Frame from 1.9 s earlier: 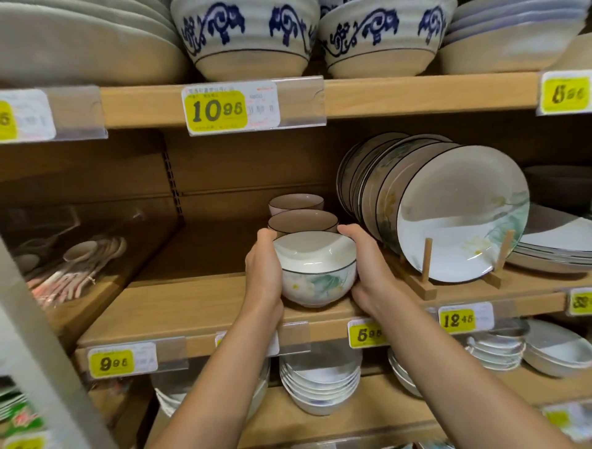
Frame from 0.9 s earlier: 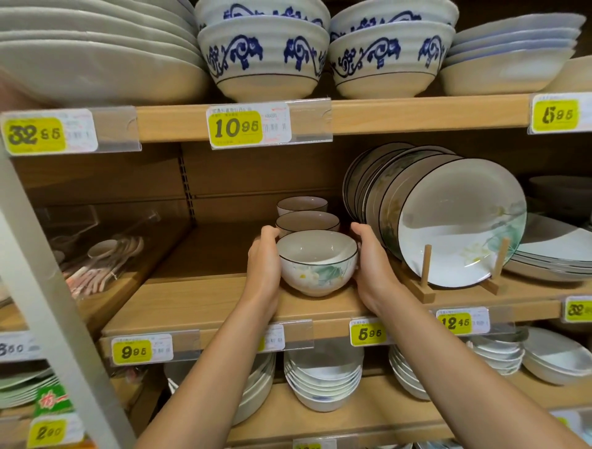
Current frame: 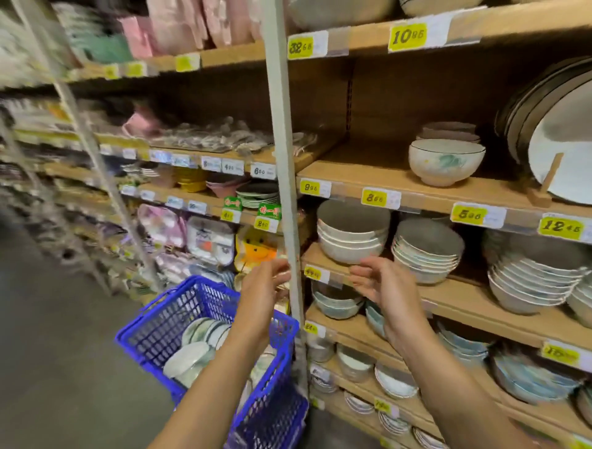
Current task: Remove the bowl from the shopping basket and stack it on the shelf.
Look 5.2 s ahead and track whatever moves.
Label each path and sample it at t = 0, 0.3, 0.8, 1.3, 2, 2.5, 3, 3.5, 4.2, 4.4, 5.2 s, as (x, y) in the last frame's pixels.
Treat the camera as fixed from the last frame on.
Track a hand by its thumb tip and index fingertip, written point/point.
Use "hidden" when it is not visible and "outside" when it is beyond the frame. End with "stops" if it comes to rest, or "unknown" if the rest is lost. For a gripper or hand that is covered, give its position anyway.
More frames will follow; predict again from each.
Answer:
white floral bowl with dark rim: (188, 362) (188, 362) (188, 362) (188, 362) (187, 365) (192, 304) (194, 254) (239, 274) (441, 286) (471, 249) (502, 201)
left hand: (275, 263)/(293, 261) (169, 303)/(185, 301) (92, 322)/(99, 328) (159, 331)/(152, 339) (175, 353)/(185, 356) (178, 299)/(191, 300) (195, 238)/(196, 237) (240, 238)/(246, 245) (409, 241)/(433, 237) (436, 221)/(454, 211) (464, 185)/(476, 176)
right hand: (370, 263)/(357, 261) (258, 304)/(248, 307) (189, 329)/(182, 331) (198, 334)/(200, 344) (204, 338)/(205, 344) (206, 300)/(214, 290) (205, 257)/(218, 239) (263, 288)/(267, 261) (505, 306)/(520, 270) (532, 256)/(535, 225) (570, 184)/(558, 176)

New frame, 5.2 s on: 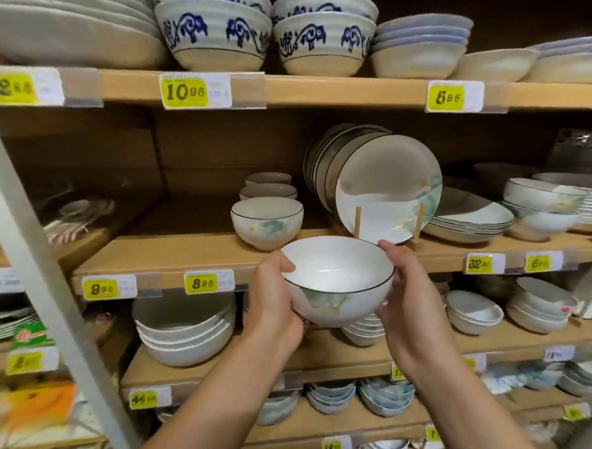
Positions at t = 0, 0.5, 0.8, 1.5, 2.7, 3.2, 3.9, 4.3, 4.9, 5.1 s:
white floral bowl with dark rim: (337, 280) (361, 297) (348, 291) (336, 288) (319, 228) (250, 159) (258, 156) (267, 169) stops
left hand: (297, 266)/(305, 248) (326, 269)/(339, 258) (310, 273)/(320, 253) (298, 256)/(309, 252) (344, 236)/(273, 201) (238, 153)/(237, 147) (253, 160)/(250, 151) (263, 173)/(258, 167) (261, 180)/(255, 170) (263, 178)/(256, 171)
right hand: (384, 251)/(371, 240) (377, 269)/(349, 261) (370, 248)/(362, 254) (358, 269)/(326, 261) (352, 193)/(317, 202) (268, 145)/(266, 144) (273, 146)/(267, 150) (281, 161)/(276, 167) (279, 171)/(281, 172) (279, 169)/(278, 175)

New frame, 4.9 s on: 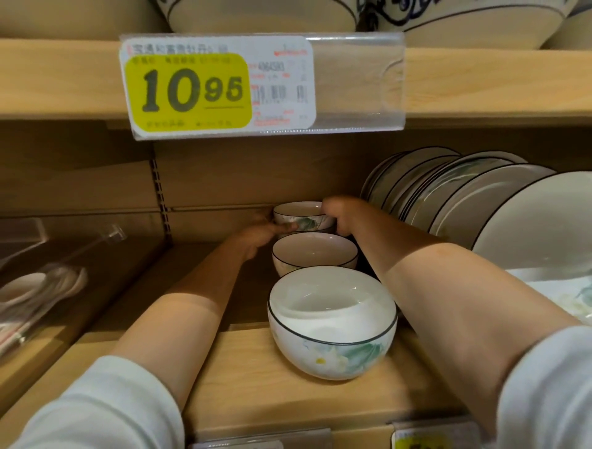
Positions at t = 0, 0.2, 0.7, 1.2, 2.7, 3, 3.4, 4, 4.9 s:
left hand: (298, 226)/(287, 211) (301, 225)/(288, 212) (304, 222)/(285, 209) (267, 217)/(266, 217) unknown
right hand: (322, 213)/(321, 213) (323, 211)/(319, 217) (326, 209)/(318, 220) (343, 201)/(330, 204) unknown

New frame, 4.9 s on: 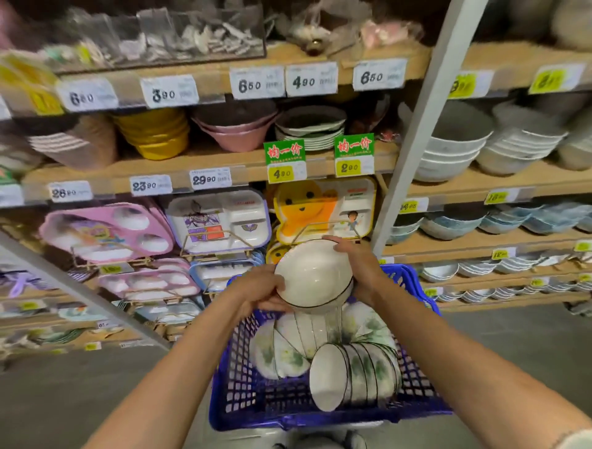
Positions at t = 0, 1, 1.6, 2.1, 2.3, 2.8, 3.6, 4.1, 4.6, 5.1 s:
white floral bowl with dark rim: (314, 276) outside outside outside outside outside outside outside outside outside
left hand: (281, 290)/(294, 277) outside outside outside outside outside outside outside outside outside
right hand: (335, 248)/(322, 237) outside outside outside outside outside outside outside outside outside

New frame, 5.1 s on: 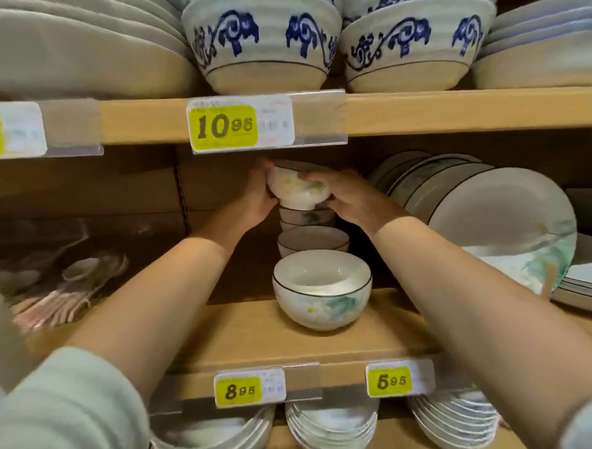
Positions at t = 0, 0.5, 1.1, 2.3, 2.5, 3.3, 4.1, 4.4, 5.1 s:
white floral bowl with dark rim: (299, 185) (308, 186) (309, 198) stops
left hand: (271, 164)/(287, 165) (283, 170)/(302, 177) (286, 188)/(304, 198) (283, 197)/(301, 204) (283, 197)/(299, 202) (281, 184)/(284, 197) (280, 183)/(293, 200) (283, 186)/(297, 200) (256, 228)/(275, 230)
right hand: (296, 178)/(302, 172) (312, 170)/(320, 170) (314, 181)/(314, 186) (311, 184)/(312, 195) (314, 186)/(311, 196) (323, 184)/(320, 193) (317, 176)/(318, 190) (317, 175)/(320, 185) (348, 226)/(335, 218)

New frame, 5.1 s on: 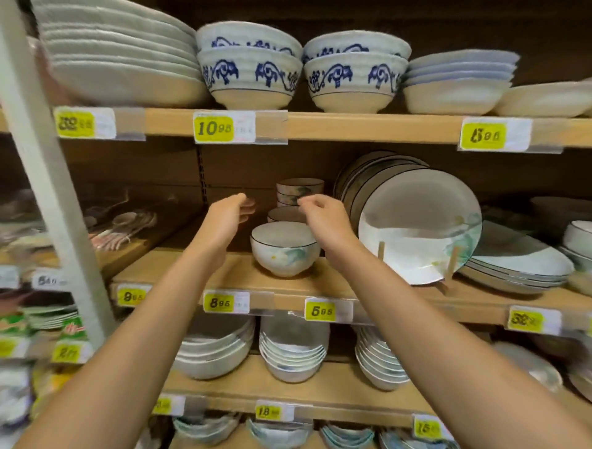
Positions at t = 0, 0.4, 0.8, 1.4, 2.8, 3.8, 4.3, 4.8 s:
white floral bowl with dark rim: hidden outside outside outside outside (252, 410) (310, 375) (338, 295)
left hand: (240, 197)/(256, 201) (69, 314)/(101, 307) outside outside outside outside (165, 412)/(200, 404) (245, 280)/(272, 274)
right hand: (302, 201)/(299, 196) (178, 289)/(155, 292) outside outside outside outside/(127, 447) (255, 445)/(258, 395) (323, 298)/(315, 280)

